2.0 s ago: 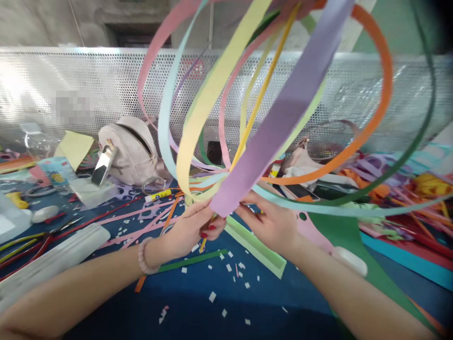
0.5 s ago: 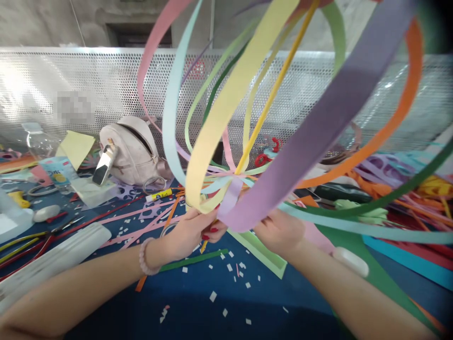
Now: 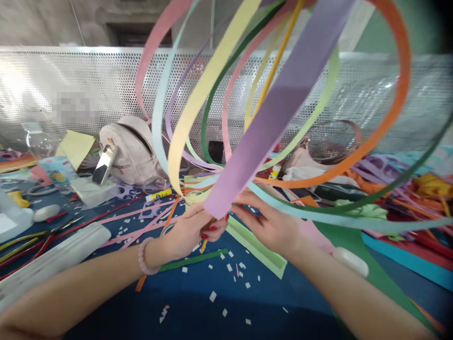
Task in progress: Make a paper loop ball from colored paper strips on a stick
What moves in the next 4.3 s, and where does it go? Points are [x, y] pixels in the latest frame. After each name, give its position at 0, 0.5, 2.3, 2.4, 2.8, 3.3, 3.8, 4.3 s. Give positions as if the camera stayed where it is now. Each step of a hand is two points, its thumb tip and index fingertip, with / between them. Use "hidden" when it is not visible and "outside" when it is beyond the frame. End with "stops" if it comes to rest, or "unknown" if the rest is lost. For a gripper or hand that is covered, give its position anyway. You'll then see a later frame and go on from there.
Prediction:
multicolored paper loop ball on a yellow stick: [268, 93] [271, 92] [270, 92] [270, 92] [266, 89] [279, 96] [262, 105] [265, 97]
left hand: [222, 203]/[214, 222] [222, 204]/[211, 224] [216, 204]/[206, 224] [217, 204]/[207, 224] [216, 201]/[210, 219] [219, 202]/[209, 219] [218, 198]/[217, 214] [219, 201]/[218, 217]
right hand: [232, 203]/[230, 204] [234, 209]/[221, 202] unknown

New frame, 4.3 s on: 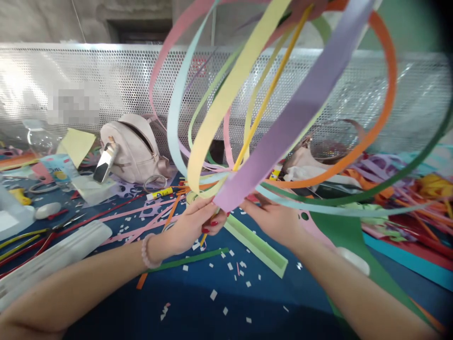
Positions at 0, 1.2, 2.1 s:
multicolored paper loop ball on a yellow stick: [270, 94] [263, 95] [286, 107]
left hand: [222, 200]/[221, 217] [221, 201]/[224, 217] [222, 200]/[225, 205]
right hand: [235, 198]/[231, 198] [240, 195]/[235, 206] [240, 200]/[226, 194]

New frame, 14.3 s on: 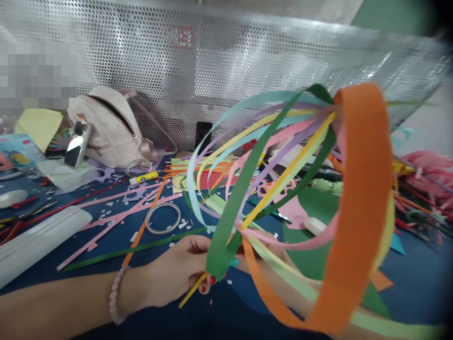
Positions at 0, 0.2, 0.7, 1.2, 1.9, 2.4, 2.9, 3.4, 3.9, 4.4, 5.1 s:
multicolored paper loop ball on a yellow stick: [297, 184] [290, 189] [287, 184] [288, 190] [281, 186] [250, 165] [257, 165] [252, 170] [253, 170] [271, 174] [218, 142]
left hand: [228, 257]/[222, 264] [227, 250]/[219, 256] [224, 251]/[222, 255] [224, 252]/[215, 251] [222, 244]/[217, 249] [211, 223]/[211, 231] [220, 238]/[218, 233] [227, 250]/[219, 242] [228, 252]/[219, 242] [222, 247]/[214, 239] [215, 228]/[210, 224]
right hand: [229, 252]/[229, 254] [229, 250]/[230, 246] [228, 253]/[230, 249] [228, 248]/[230, 242] [227, 246]/[233, 248] [231, 230]/[228, 244] [235, 236]/[234, 242] [239, 240]/[236, 244] [235, 244]/[229, 250] [246, 242]/[235, 239] [209, 269]/[206, 279]

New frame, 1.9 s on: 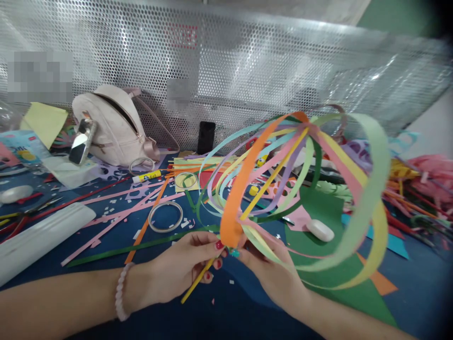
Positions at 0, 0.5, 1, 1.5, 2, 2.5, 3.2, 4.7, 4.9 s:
multicolored paper loop ball on a yellow stick: [287, 187] [255, 166] [263, 166] [257, 171] [259, 170] [278, 175] [223, 142] [207, 148] [207, 148]
left hand: [227, 244]/[221, 248] [216, 223]/[215, 231] [224, 237]/[222, 233] [231, 250]/[223, 242] [232, 252]/[223, 242] [227, 247]/[218, 239] [220, 228]/[214, 224] [214, 216]/[211, 217] [215, 214]/[212, 216]
right hand: [232, 246]/[237, 248] [235, 230]/[231, 244] [239, 236]/[238, 243] [244, 241]/[240, 244] [239, 244]/[234, 250] [250, 243]/[240, 239] [213, 269]/[210, 279] [213, 280]/[232, 285] [212, 282]/[230, 287]

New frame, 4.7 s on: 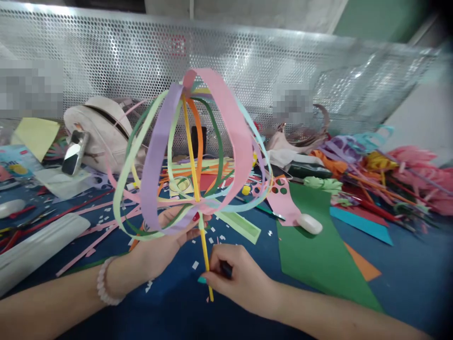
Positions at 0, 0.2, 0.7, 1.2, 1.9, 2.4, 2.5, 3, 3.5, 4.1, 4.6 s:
multicolored paper loop ball on a yellow stick: [193, 153] [192, 153] [205, 161] [201, 160] [181, 133] [190, 136] [194, 139] [197, 146] [195, 150] [185, 128] [192, 126]
left hand: [200, 215]/[198, 216] [200, 213]/[199, 215] [202, 216]/[203, 213] [198, 213]/[200, 211] [180, 195]/[184, 192] [185, 202]/[185, 194] [187, 205]/[184, 207] [187, 215]/[184, 213] [192, 214]/[200, 216] [184, 216]/[192, 208] [185, 217]/[189, 221]
right hand: [203, 276]/[221, 279] [202, 278]/[219, 281] [231, 215]/[230, 198] [227, 199]/[227, 176] [244, 171]/[263, 181] [209, 200]/[197, 198] [208, 200]/[195, 197] [197, 199]/[194, 203] unknown

